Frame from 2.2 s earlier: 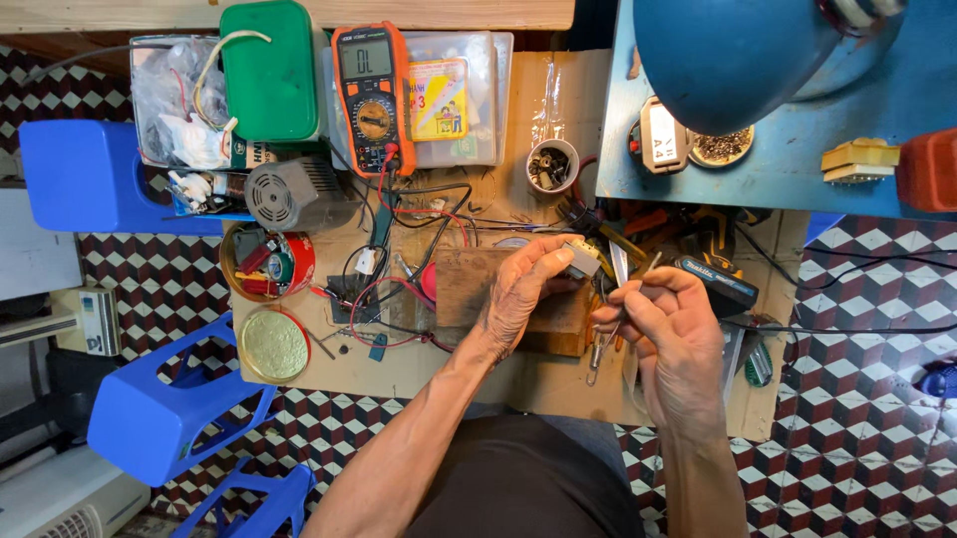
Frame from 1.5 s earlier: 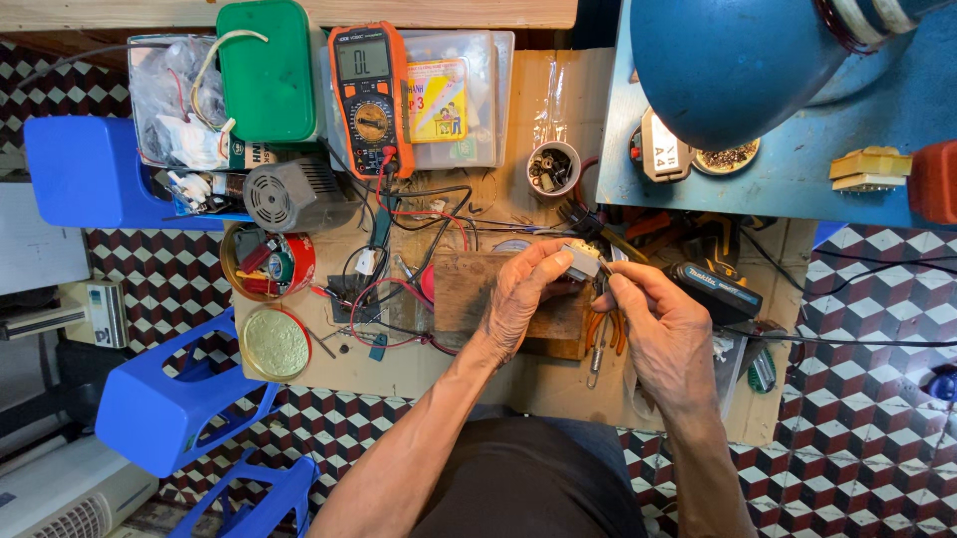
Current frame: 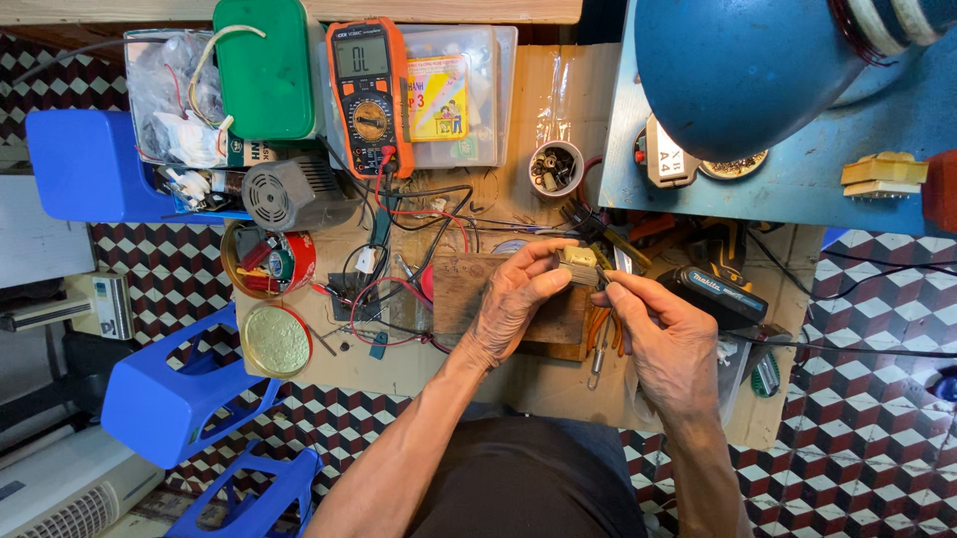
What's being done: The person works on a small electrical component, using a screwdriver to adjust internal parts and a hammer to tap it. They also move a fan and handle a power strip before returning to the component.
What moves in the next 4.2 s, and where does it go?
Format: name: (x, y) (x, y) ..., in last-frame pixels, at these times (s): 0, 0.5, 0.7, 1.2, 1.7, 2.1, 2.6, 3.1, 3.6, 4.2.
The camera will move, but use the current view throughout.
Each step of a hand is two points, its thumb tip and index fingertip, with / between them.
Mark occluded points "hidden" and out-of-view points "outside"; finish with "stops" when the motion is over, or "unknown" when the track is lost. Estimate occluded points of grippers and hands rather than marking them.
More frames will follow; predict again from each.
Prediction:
small transformer component: (577, 266) (571, 272) (570, 272) (571, 294) (534, 388) (562, 412) (568, 463) (611, 497) outside outside
thin metal screwdriver: (603, 275) (593, 283) (593, 283) (602, 295) (584, 382) (607, 431) (676, 503) outside hidden outside
left hand: (561, 276)/(573, 243) (554, 283)/(568, 247) (553, 282)/(567, 246) (578, 316)/(551, 289) (556, 413)/(493, 349) (560, 431)/(546, 347) (561, 512)/(537, 367) outside/(571, 396) outside/(575, 453) outside/(443, 461)
right hand: (618, 294)/(611, 275) (607, 300)/(601, 281) (606, 301)/(599, 280) (617, 313)/(602, 290) (599, 404)/(586, 374) (628, 466)/(621, 376) outside/(643, 409) unknown

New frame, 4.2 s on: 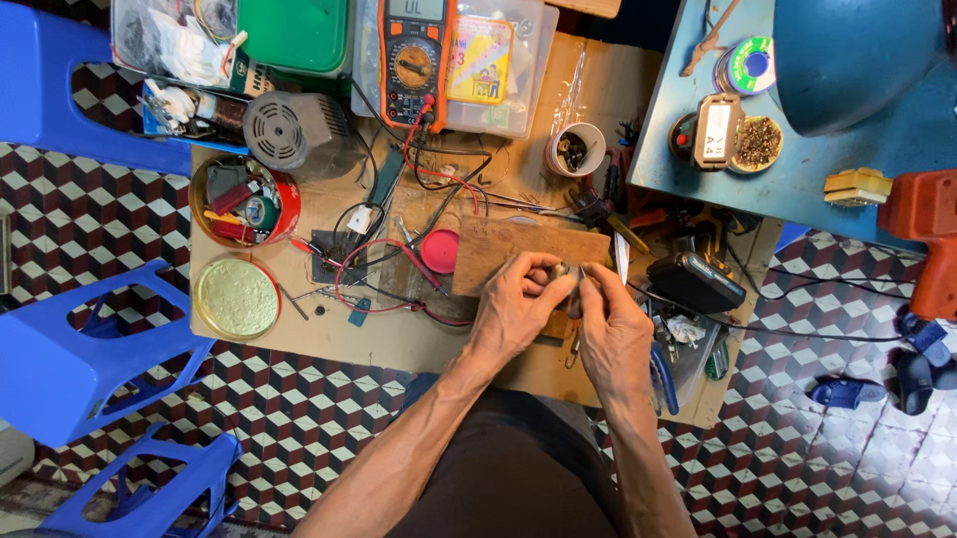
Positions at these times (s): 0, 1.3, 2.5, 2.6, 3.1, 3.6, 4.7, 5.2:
small transformer component: (565, 276) (567, 286) (450, 333) (449, 331) (445, 343) (468, 355) (477, 339) (472, 342)
thin metal screwdriver: (582, 275) (614, 336) outside outside outside hidden (504, 442) (491, 453)
left hand: (569, 282)/(553, 262) (570, 325)/(551, 280) (474, 466)/(468, 429) (475, 462)/(461, 428) (463, 491)/(459, 452) (488, 506)/(477, 481) (450, 445)/(452, 413) (441, 450)/(445, 418)
right hand: (585, 285)/(585, 268) (590, 347)/(594, 322) outside outside outside outside (492, 438)/(488, 427) (476, 450)/(473, 438)

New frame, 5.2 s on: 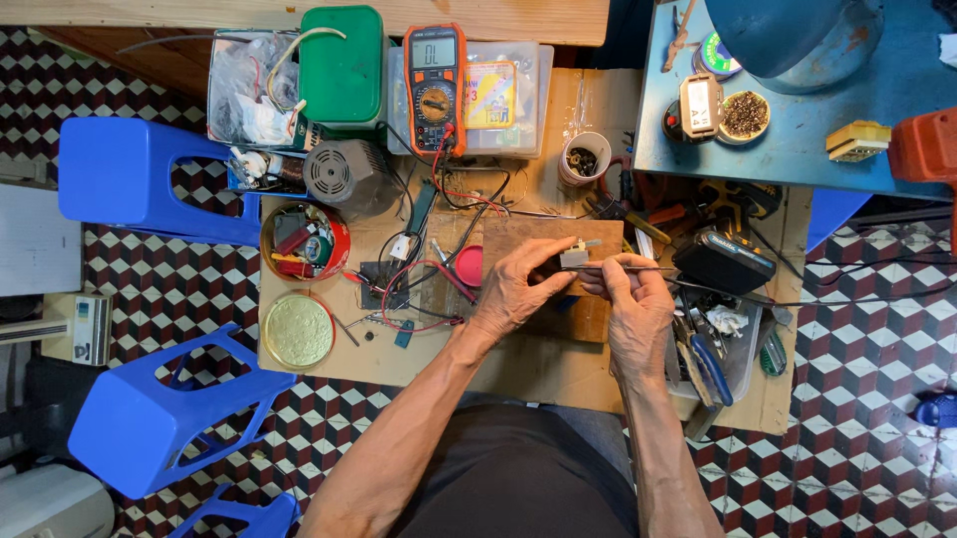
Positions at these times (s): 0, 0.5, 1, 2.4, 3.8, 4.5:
small transformer component: (574, 257) (540, 280) (540, 280) hidden hidden hidden
thin metal screwdriver: (631, 269) (684, 415) outside outside outside hidden
left hand: (570, 280)/(572, 240) (580, 325)/(573, 284) outside outside outside outside
right hand: (614, 264)/(607, 260) (675, 399)/(660, 401) outside outside outside outside

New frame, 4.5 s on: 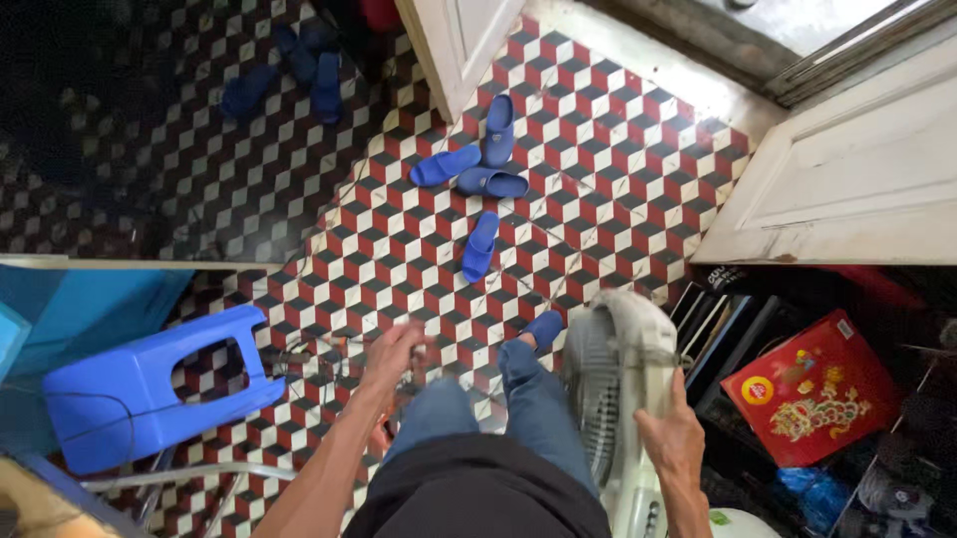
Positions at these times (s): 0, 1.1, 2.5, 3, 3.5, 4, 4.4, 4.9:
thin metal screwdriver: hidden (499, 144) (599, 69) (451, 373) outside outside outside outside
white box fan: (625, 411) outside outside hidden hidden hidden hidden hidden
left hand: (420, 328)/(431, 324) (499, 126)/(503, 140) (581, 65)/(581, 70) (431, 390)/(446, 377) outside outside outside outside
right hand: (630, 403)/(682, 350) (662, 22)/outside outside (468, 351)/(458, 348) outside outside outside outside

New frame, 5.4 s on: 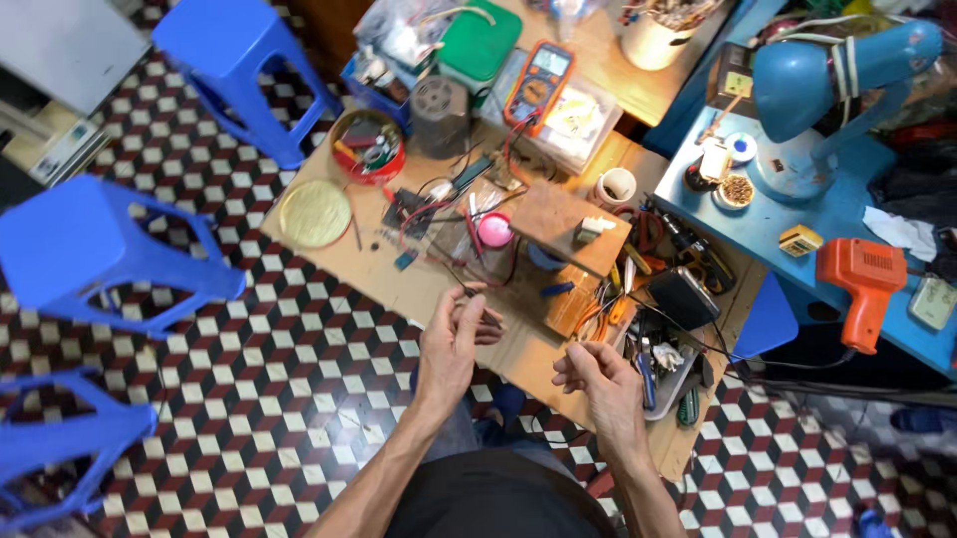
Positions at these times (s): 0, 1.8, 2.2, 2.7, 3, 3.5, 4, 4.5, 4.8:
thin metal screwdriver: (467, 288) (563, 178) (573, 175) (576, 208) (594, 203) (594, 196) (580, 206) (574, 209) (575, 216)
wooden-handled hammer: (654, 421) (654, 421) (654, 421) (654, 421) (654, 421) (654, 421) (654, 421) (633, 421) (658, 418)
left hand: (479, 304)/(486, 291) (555, 190)/(561, 186) (568, 198)/(581, 182) (575, 218)/(587, 213) (584, 219)/(598, 213) (581, 214)/(605, 200) (569, 223)/(583, 214) (563, 231)/(579, 218) (563, 235)/(578, 223)
right hand: (578, 351)/(567, 353) (578, 258)/(603, 258) (578, 296)/(597, 301) (562, 329)/(577, 333) (588, 374)/(597, 376) (613, 408)/(616, 412) (665, 421)/(666, 426) (653, 395)/(651, 406) (667, 412)/(668, 426)

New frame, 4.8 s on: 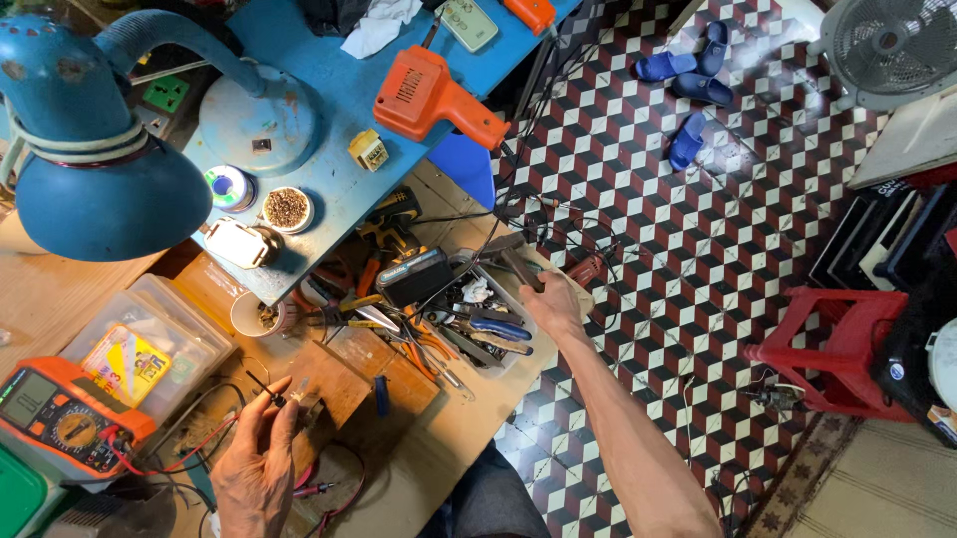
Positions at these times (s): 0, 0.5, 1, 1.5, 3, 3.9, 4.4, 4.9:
thin metal screwdriver: (268, 390) (282, 411) (310, 419) (534, 306) hidden hidden hidden outside
wooden-handled hammer: (526, 276) (493, 343) (460, 312) (460, 312) (460, 312) (460, 312) (460, 312) hidden
left hand: (292, 411)/(279, 383) (304, 431)/(293, 405) (337, 444)/(340, 417) (547, 305)/(557, 329) outside outside outside outside
right hand: (523, 285)/(536, 281) (496, 375)/(511, 359) (511, 400)/(521, 366) (617, 296)/(609, 277) outside outside outside outside

